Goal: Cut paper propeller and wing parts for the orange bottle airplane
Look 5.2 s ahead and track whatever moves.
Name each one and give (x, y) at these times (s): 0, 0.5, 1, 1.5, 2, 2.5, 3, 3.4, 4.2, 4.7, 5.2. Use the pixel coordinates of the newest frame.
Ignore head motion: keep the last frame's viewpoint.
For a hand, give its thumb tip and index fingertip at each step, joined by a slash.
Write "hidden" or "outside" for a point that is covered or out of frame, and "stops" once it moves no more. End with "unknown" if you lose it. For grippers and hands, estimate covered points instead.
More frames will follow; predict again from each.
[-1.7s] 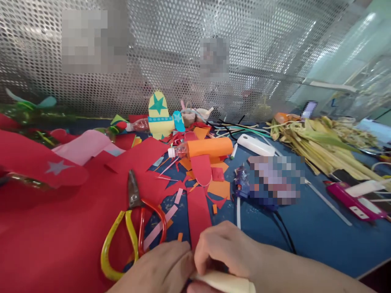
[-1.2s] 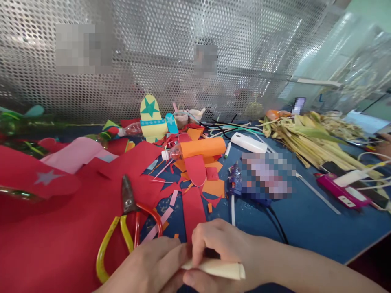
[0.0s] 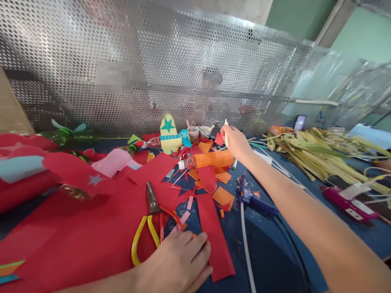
cream marker pen: (227, 134) (226, 188) (235, 209) (235, 211) (235, 215) (232, 218) (230, 218) (233, 218) (235, 209) (234, 210) (238, 210)
left hand: (212, 266)/(213, 248) (214, 269)/(211, 247) (211, 264)/(211, 249) (212, 262)/(215, 245) (212, 264)/(215, 247) (213, 265)/(213, 251) (213, 264)/(213, 253) (213, 260)/(213, 248) stops
right hand: (221, 138)/(219, 137) (219, 178)/(215, 182) (219, 206)/(228, 212) (217, 207)/(228, 214) (217, 210)/(225, 217) (213, 216)/(223, 222) (212, 220)/(224, 224) (215, 221)/(226, 226) (217, 206)/(227, 214) (217, 207)/(228, 215) (222, 208)/(231, 214)

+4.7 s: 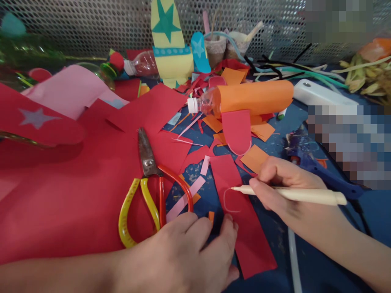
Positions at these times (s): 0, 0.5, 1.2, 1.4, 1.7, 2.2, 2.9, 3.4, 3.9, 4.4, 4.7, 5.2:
cream marker pen: (290, 194) (300, 196) (309, 209) (310, 211) (306, 217) (312, 202) (302, 204) (318, 202) (291, 197) (283, 190) (280, 188) (273, 191)
left hand: (240, 259)/(235, 233) (242, 264)/(237, 234) (238, 258)/(233, 236) (242, 259)/(235, 234) (238, 265)/(234, 236) (238, 265)/(239, 242) (237, 262)/(241, 237) (237, 262)/(243, 237) (236, 269)/(243, 238) (230, 267)/(250, 249) (241, 292)/(237, 221) outside/(236, 216)
right hand: (249, 180)/(271, 197) (258, 181)/(281, 198) (265, 195)/(293, 212) (261, 195)/(293, 214) (257, 201)/(288, 220) (247, 189)/(276, 204) (247, 195)/(272, 212) (255, 187)/(284, 208) (254, 182)/(265, 190) (250, 182)/(260, 193) (248, 178)/(265, 193) (243, 185)/(260, 198)

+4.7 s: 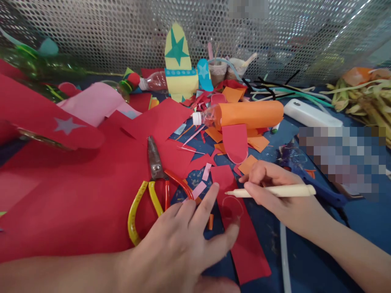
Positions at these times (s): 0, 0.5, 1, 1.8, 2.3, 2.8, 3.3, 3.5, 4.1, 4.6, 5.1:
cream marker pen: (271, 192) (265, 195) (258, 191) (265, 184) (276, 192) (284, 206) (297, 190) (290, 206) (282, 217) (281, 223) (282, 232)
left hand: (237, 286)/(234, 222) (238, 291)/(234, 219) (237, 285)/(233, 222) (235, 280)/(236, 221) (235, 281)/(236, 222) (236, 282)/(235, 222) outside/(224, 222) (237, 289)/(223, 219) (219, 241)/(220, 221) (219, 240)/(220, 222) (221, 243)/(221, 221)
right hand: (245, 183)/(259, 197) (240, 189)/(255, 201) (232, 184)/(240, 192) (242, 175)/(256, 184) (250, 179)/(262, 191) (251, 191)/(269, 205) (264, 175)/(285, 195) (252, 195)/(281, 212) (245, 210)/(273, 224) (244, 220)/(269, 230) (245, 230)/(270, 241)

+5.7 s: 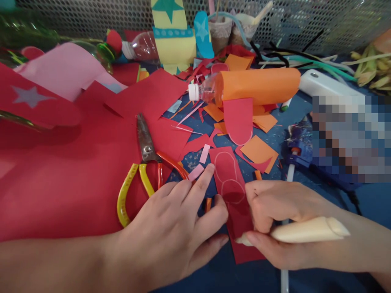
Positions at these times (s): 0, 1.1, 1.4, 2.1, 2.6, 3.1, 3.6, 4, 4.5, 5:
cream marker pen: (293, 233) (308, 202) (316, 213) (315, 241) (301, 240) (307, 226) (295, 228) (342, 150) (278, 183) (248, 180)
left hand: (215, 223)/(216, 204) (217, 223)/(218, 205) (216, 224)/(220, 202) (216, 223)/(220, 201) (217, 223)/(221, 202) (217, 223)/(220, 203) (218, 224)/(220, 201) (203, 220)/(230, 185) (206, 202)/(229, 185) (211, 196)/(216, 202)
right hand: (244, 237)/(278, 242) (261, 187)/(289, 210) (267, 193)/(299, 217) (267, 223)/(299, 242) (258, 230)/(291, 246) (257, 217)/(292, 229) (257, 227)/(295, 238) (344, 118)/(366, 155) (285, 185)/(287, 195) (258, 197)/(258, 194)

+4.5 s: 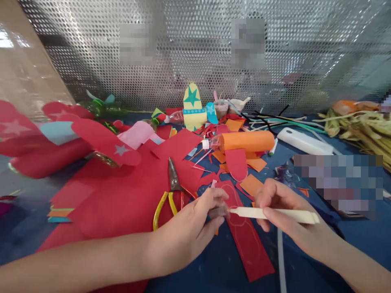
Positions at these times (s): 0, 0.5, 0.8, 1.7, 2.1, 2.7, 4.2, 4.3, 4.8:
cream marker pen: (275, 215) (250, 211) (255, 226) (276, 162) (276, 162) (276, 162) hidden hidden hidden
scissors with red and yellow handles: (175, 193) (175, 193) (175, 193) (175, 193) (179, 205) (175, 198) (288, 163) (291, 162) (301, 160)
orange rectangular paper scrap: (252, 186) (252, 186) (252, 186) (252, 186) (252, 186) (252, 186) (252, 186) (252, 186) (262, 190)
tiny orange paper scrap: (218, 229) (218, 229) (218, 229) (218, 229) (218, 229) (218, 229) (215, 214) hidden hidden
left hand: (217, 216)/(230, 205) (220, 213)/(223, 217) (220, 224)/(229, 225) (214, 184)/(218, 182) (175, 209)/(196, 200) (171, 198)/(187, 207) (220, 227)/(224, 230) (226, 214)/(228, 215) (256, 208)/(259, 216)
right hand: (260, 204)/(266, 214) (247, 212)/(250, 213) (255, 229)/(254, 228) (265, 188)/(263, 188) (252, 202)/(252, 209) (254, 202)/(254, 209) (268, 175)/(275, 191) (270, 173)/(276, 191) (276, 167)/(285, 184)

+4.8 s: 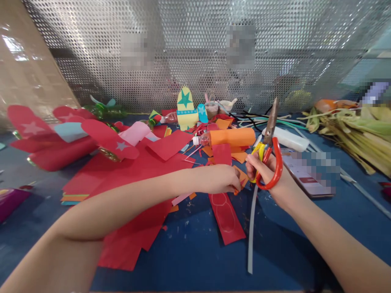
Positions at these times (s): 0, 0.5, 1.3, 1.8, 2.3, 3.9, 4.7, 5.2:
scissors with red and yellow handles: (268, 149) (272, 146) (274, 146) (269, 146) (261, 150) (258, 153) stops
orange rectangular paper scrap: (241, 177) (241, 179) (225, 108) (219, 125) (219, 125) (219, 125) (219, 125) hidden
long pink paper strip: (181, 198) (181, 198) (181, 198) (181, 198) (181, 198) (194, 170) (193, 114) hidden
left hand: (235, 191)/(236, 198) (231, 182)/(232, 184) (222, 115)/(227, 107) (221, 117)/(220, 115) unknown
right hand: (244, 154)/(253, 169) (249, 151)/(256, 168) (249, 151)/(255, 167) (245, 154)/(256, 164) (239, 157)/(250, 166) stops

